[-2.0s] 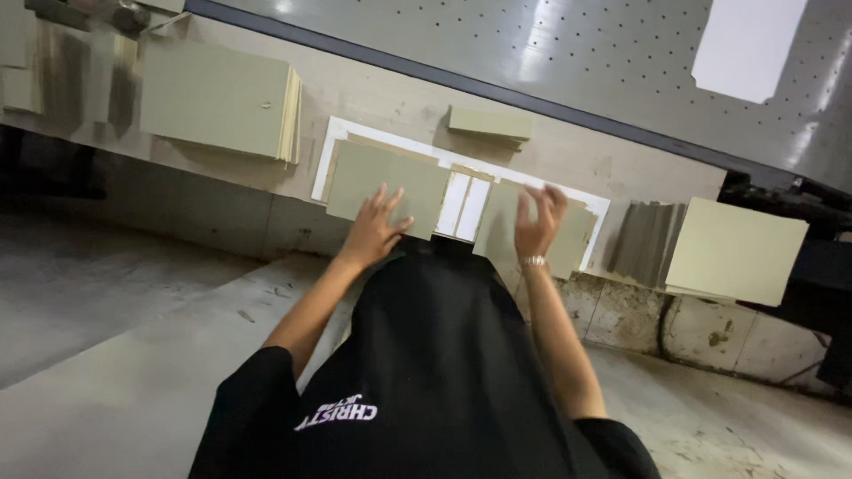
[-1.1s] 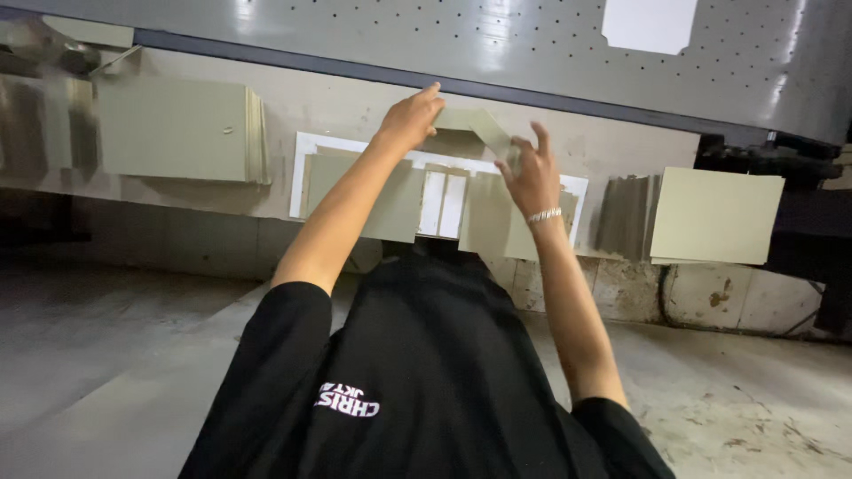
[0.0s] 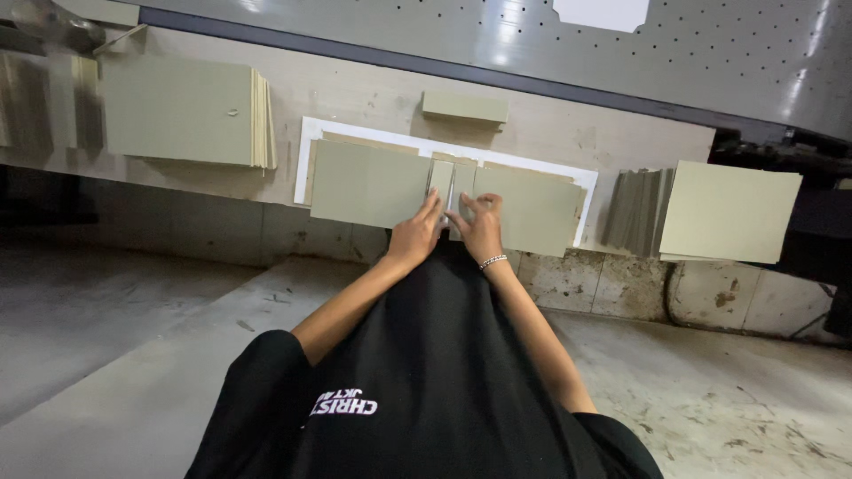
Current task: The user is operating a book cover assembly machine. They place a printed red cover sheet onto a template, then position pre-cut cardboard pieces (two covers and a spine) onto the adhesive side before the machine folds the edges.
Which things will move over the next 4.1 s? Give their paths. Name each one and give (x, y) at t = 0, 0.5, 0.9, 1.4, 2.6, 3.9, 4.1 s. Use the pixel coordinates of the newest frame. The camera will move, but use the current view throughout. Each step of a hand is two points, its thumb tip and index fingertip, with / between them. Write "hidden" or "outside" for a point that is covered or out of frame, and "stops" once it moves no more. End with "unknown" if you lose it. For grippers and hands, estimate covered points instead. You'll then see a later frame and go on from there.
red printed cover sheet with white back: (600, 13) (600, 13) (600, 13) (600, 13) (600, 13) (600, 13) outside
left hand: (442, 225)/(442, 201) (431, 225)/(440, 200) (432, 221)/(440, 199) (437, 212)/(444, 178) (384, 190)/(360, 157) (392, 204)/(357, 161) (391, 204)/(357, 163)
right hand: (446, 214)/(464, 194) (449, 218)/(461, 194) (453, 210)/(459, 198) (457, 205)/(461, 173) (526, 187)/(577, 168) (307, 31)/outside outside

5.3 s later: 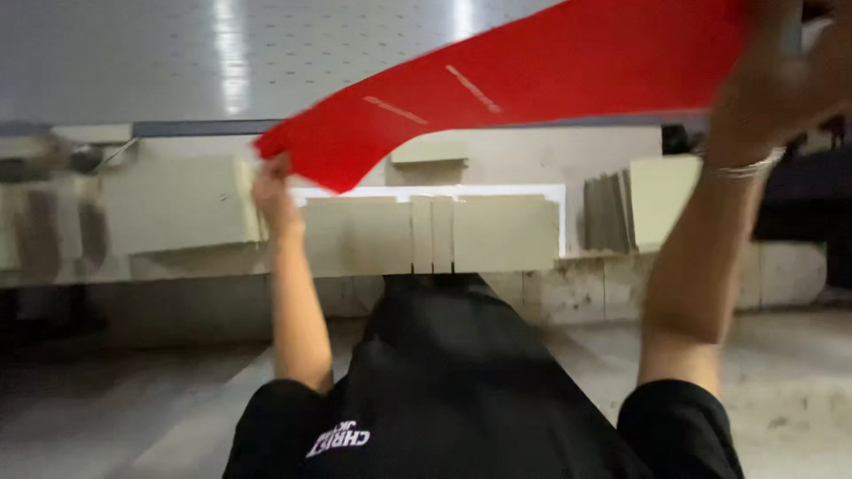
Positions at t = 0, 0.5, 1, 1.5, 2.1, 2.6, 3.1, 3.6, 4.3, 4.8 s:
red printed cover sheet with white back: (513, 77) (412, 227) (417, 226) (417, 231) (421, 228) (418, 232) (417, 232) (417, 231) (418, 224) (418, 224)
left hand: (284, 161)/(287, 157) (268, 212)/(279, 192) (280, 216)/(291, 195) (278, 220)/(288, 200) (288, 223)/(293, 202) (287, 228)/(296, 202) (288, 231)/(298, 206) (288, 229)/(298, 204) (313, 218)/(296, 196) (325, 216)/(298, 195)

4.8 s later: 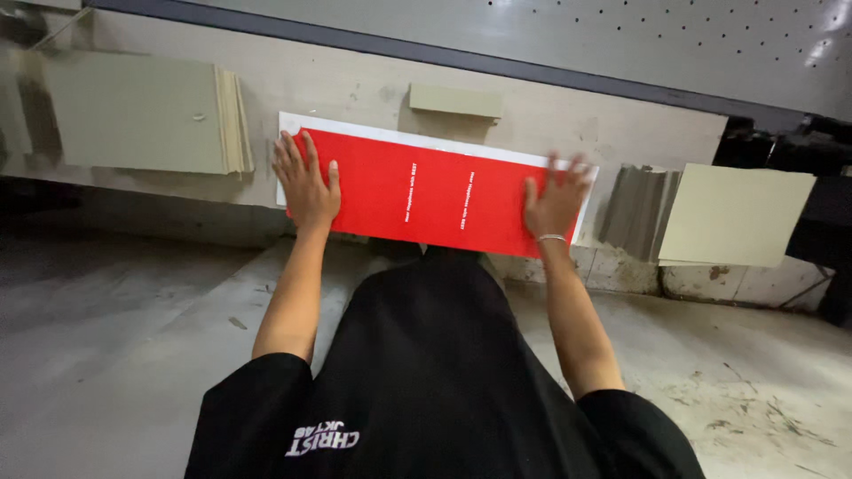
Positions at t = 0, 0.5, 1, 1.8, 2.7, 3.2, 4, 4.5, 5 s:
red printed cover sheet with white back: (438, 194) (438, 194) (438, 194) (438, 194) (453, 174) (531, 39) outside stops
large grey cardboard panel: hidden hidden hidden hidden (361, 211) (399, 25) outside stops
large grey cardboard panel: hidden hidden hidden hidden (531, 296) (742, 155) outside stops
narrow cardboard spine strip: hidden hidden hidden hidden (433, 261) (557, 103) outside stops
narrow cardboard spine strip: hidden hidden hidden hidden (457, 264) (599, 113) outside stops
large grey cardboard panel: hidden hidden hidden hidden hidden hidden (744, 220) (744, 220) (768, 215)
left hand: (334, 161)/(305, 131) (333, 160)/(314, 130) (388, 167)/(383, 145) (381, 189)/(365, 151) (314, 187)/(320, 176) outside (379, 190)/(377, 177) (403, 190)/(406, 177) (404, 197)/(406, 185)
right hand: (519, 176)/(543, 149) (452, 187)/(465, 167) (529, 187)/(558, 161) (523, 201)/(559, 175) (587, 213)/(589, 210) (764, 57)/(769, 65) (699, 275)/(724, 229) (690, 269)/(720, 229) (694, 259)/(701, 240)

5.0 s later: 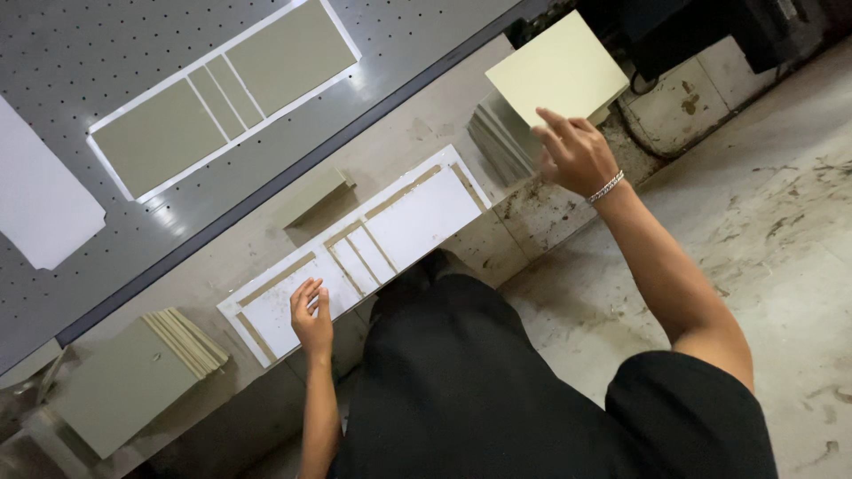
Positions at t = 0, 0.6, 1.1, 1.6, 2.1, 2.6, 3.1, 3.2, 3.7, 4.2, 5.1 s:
large grey cardboard panel: (556, 76) (527, 100) (437, 228) (416, 218) stops
large grey cardboard panel: (125, 386) (125, 386) (125, 386) (125, 386) (125, 386) (123, 389) (244, 332) (276, 331) (290, 314) stops
left hand: (324, 289)/(319, 281) (319, 289)/(316, 280) (311, 302)/(309, 294) (305, 317)/(305, 312) (180, 409)/(147, 397) (157, 416)/(130, 402) (273, 350)/(271, 341) (299, 346)/(303, 335) (316, 334)/(322, 319) (318, 336)/(324, 322) (303, 217)/(282, 191)
right hand: (545, 147)/(530, 133) (524, 133)/(505, 112) (428, 261)/(405, 258) (410, 257)/(384, 250) (419, 257)/(382, 253) (424, 259)/(388, 255) (431, 265)/(383, 254) (431, 266)/(382, 254) (426, 265)/(380, 254) (426, 266)/(381, 253) (326, 194)/(305, 181)

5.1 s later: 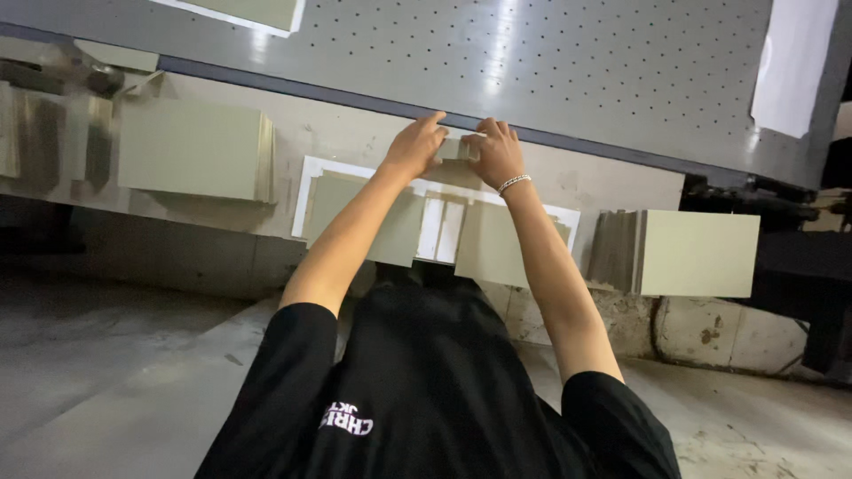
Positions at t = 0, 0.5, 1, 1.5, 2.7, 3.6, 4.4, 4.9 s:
narrow cardboard spine strip: hidden (451, 149) (427, 225) (433, 226) (433, 237) stops
narrow cardboard spine strip: (458, 146) (494, 179) (459, 236) (454, 230) (453, 241) stops
red printed cover sheet with white back: (795, 67) (795, 67) (795, 67) (795, 67) (795, 67) (795, 67) outside (645, 166)
left hand: (438, 163)/(445, 132) (427, 165)/(432, 141) (430, 266)/(434, 237) (430, 263)/(437, 235) (432, 252)/(442, 217) (391, 228)/(384, 200) (391, 227)/(389, 225) (486, 135)/(464, 107)
right hand: (470, 165)/(468, 142) (498, 207)/(509, 184) (452, 261)/(466, 234) (443, 250)/(458, 227) (461, 234)/(480, 203) (535, 158)/(567, 135) (576, 33)/(578, 2) (608, 212)/(619, 215)

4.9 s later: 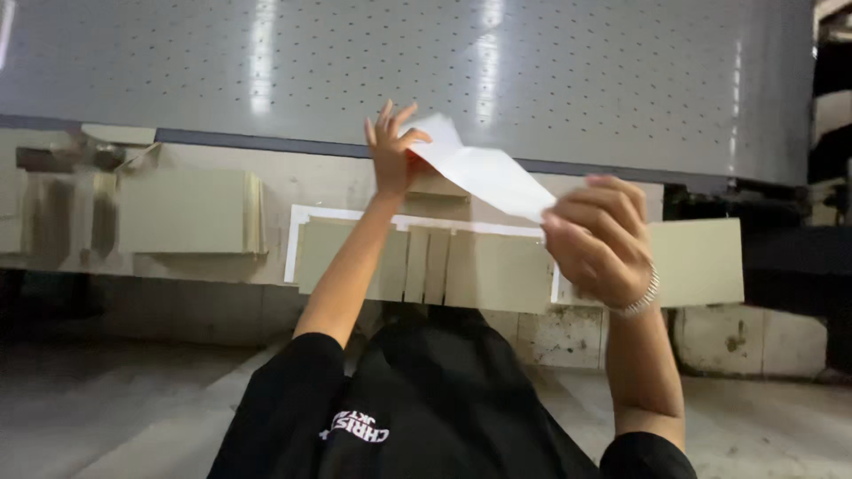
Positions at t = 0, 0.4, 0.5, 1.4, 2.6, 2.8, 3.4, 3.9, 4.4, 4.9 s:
red printed cover sheet with white back: (482, 173) (544, 214) (526, 205) (433, 265) (426, 264) (422, 265) (422, 264) stops
left hand: (449, 159)/(426, 136) (351, 163)/(348, 158) (324, 179)/(319, 171) (293, 241)/(302, 226) (302, 236)/(307, 217) (300, 240)/(309, 218) (300, 240)/(310, 219) (307, 235)/(311, 216) (328, 235)/(308, 209) (436, 249)/(423, 223)
right hand: (542, 218)/(546, 220) (730, 238)/(747, 259) (706, 226)/(705, 226) (545, 259)/(550, 248) (546, 258)/(549, 248) (545, 258)/(550, 246) (545, 256)/(551, 244) (543, 250)/(549, 248) (398, 252)/(403, 224) (507, 249)/(524, 224)

